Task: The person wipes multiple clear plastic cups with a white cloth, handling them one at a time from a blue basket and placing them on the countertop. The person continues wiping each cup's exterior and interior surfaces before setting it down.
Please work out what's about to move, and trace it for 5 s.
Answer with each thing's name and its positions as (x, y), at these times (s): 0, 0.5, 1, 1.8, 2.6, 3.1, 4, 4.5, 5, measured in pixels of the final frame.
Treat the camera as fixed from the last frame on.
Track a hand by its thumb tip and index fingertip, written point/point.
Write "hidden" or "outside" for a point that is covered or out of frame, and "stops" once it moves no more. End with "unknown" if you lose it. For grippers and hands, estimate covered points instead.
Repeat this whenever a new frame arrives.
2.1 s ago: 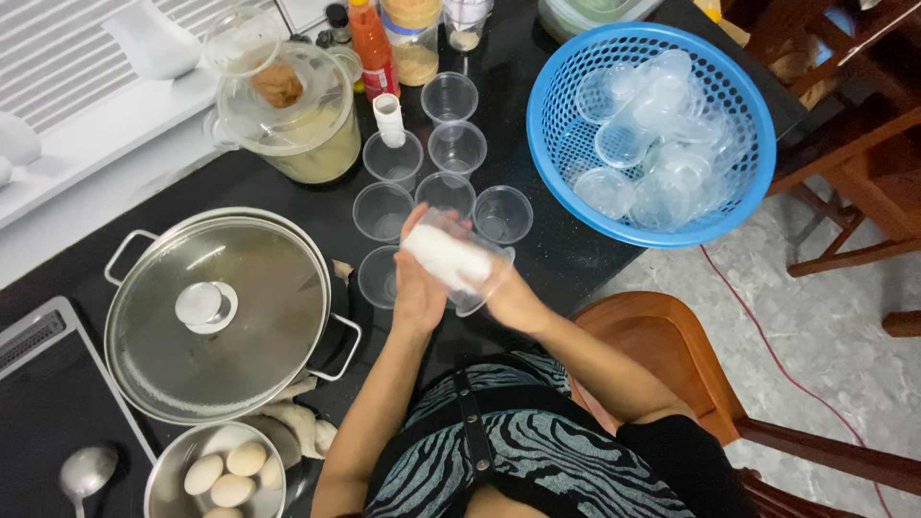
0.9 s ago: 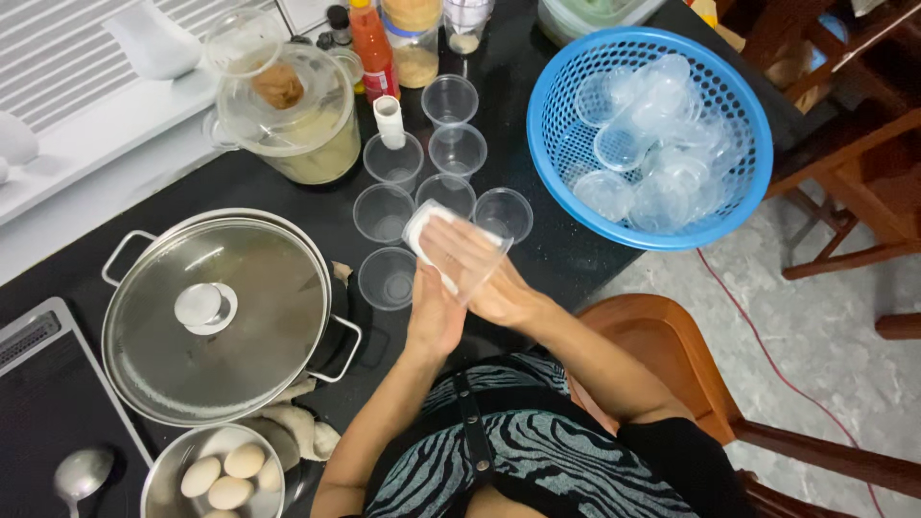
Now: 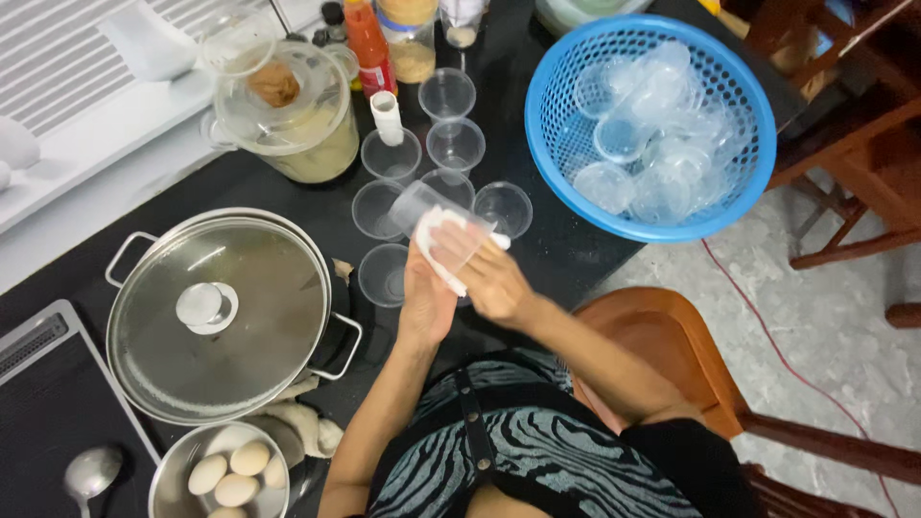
white cloth: (440, 242) (477, 284) (487, 270) (483, 232) (510, 274) (529, 284) (509, 251) (544, 248) (642, 270)
clear plastic cup: (436, 227) (428, 231) (452, 232) (440, 207) (462, 229) (476, 238) (491, 275) (410, 114) (451, 70)
left hand: (411, 266)/(434, 215) (460, 267)/(420, 210) (465, 278)/(456, 223) (417, 250)/(459, 212) (463, 273)/(425, 223) (480, 274)/(447, 214) (449, 281)/(462, 260) (344, 159)/(350, 130) (420, 77)/(423, 82)
right hand: (461, 276)/(437, 244) (506, 288)/(485, 273) (476, 282)/(479, 263) (480, 231)/(473, 216) (495, 277)/(497, 256) (512, 275)/(526, 258) (500, 265)/(498, 234) (552, 250)/(536, 237) (650, 268)/(639, 257)

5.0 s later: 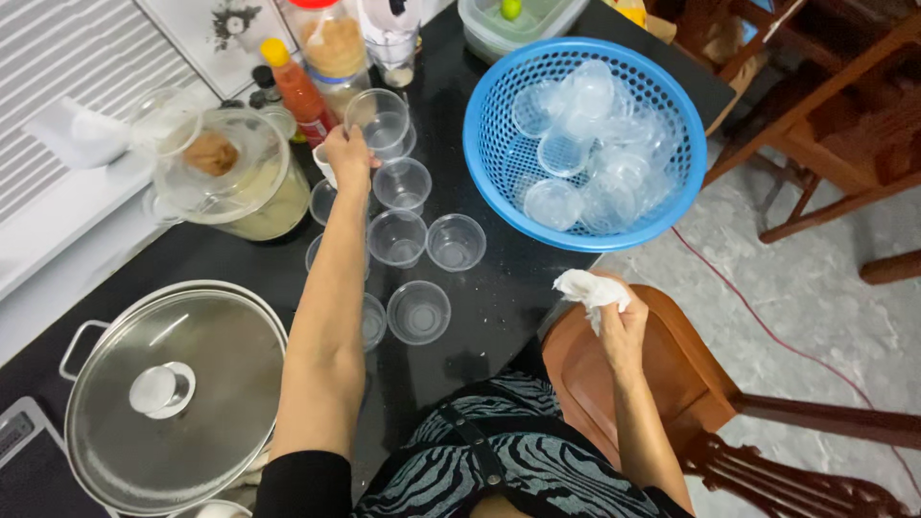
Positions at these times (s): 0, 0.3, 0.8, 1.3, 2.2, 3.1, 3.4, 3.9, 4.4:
white cloth: (591, 291) (588, 284) (572, 283) (571, 281) (559, 290) (580, 165) (510, 136) (512, 120) (601, 173)
clear plastic cup: (455, 242) (455, 242) (460, 232) (399, 155) (388, 144) (404, 181) stops
clear plastic cup: (397, 237) (397, 237) (397, 237) (397, 237) (412, 172) hidden hidden hidden hidden
left hand: (357, 125)/(362, 128) (374, 136)/(349, 121) (471, 258)/(467, 257) (404, 180)/(395, 169) (395, 170)/(389, 174) (494, 320)/(487, 295) (493, 328)/(487, 303) (486, 338)/(479, 312) (494, 341)/(488, 315)
right hand: (599, 288)/(587, 277) (595, 281)/(585, 270) (579, 279)/(567, 270) (577, 282)/(567, 274) (567, 284)/(553, 278) (574, 172)/(590, 135) (512, 144)/(533, 64) (516, 125)/(537, 80) (591, 177)/(634, 120)

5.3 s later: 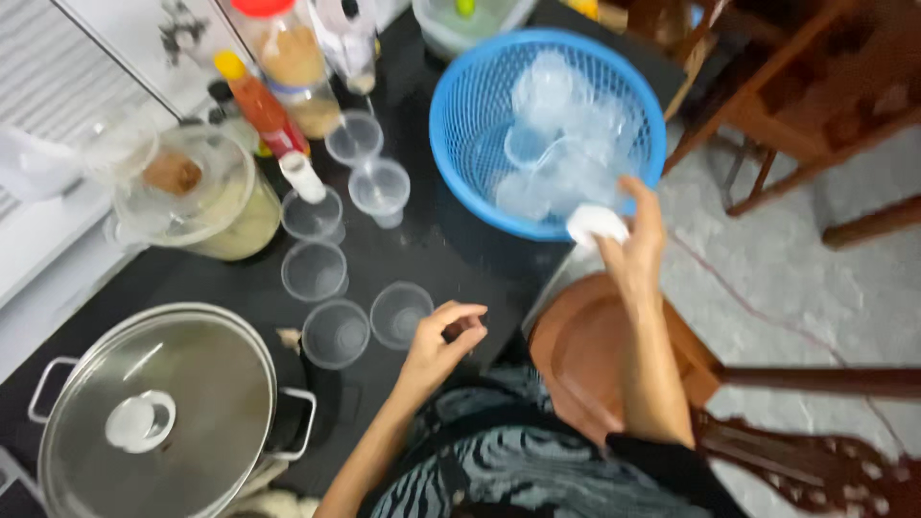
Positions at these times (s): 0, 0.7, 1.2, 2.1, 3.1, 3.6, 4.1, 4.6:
white cloth: (596, 226) (561, 214) (471, 296) (376, 331) (340, 315) (356, 342) (348, 319) (374, 334)
clear plastic cup: (583, 180) (440, 258) (461, 279) (373, 308) (366, 309) (347, 327) (371, 317) (346, 329)
left hand: (482, 332)/(485, 313) (466, 289)/(410, 232) (461, 295)/(438, 250) (374, 321)/(369, 295) (355, 329)/(351, 296) (388, 359)/(367, 300) (356, 323)/(343, 300) (379, 359)/(330, 288)
right hand: (592, 222)/(619, 173) (553, 247)/(579, 196) (444, 340)/(440, 294) (409, 355)/(376, 333) (370, 351)/(341, 321) (363, 354)/(335, 334) (358, 345)/(322, 322) (385, 321)/(357, 314)

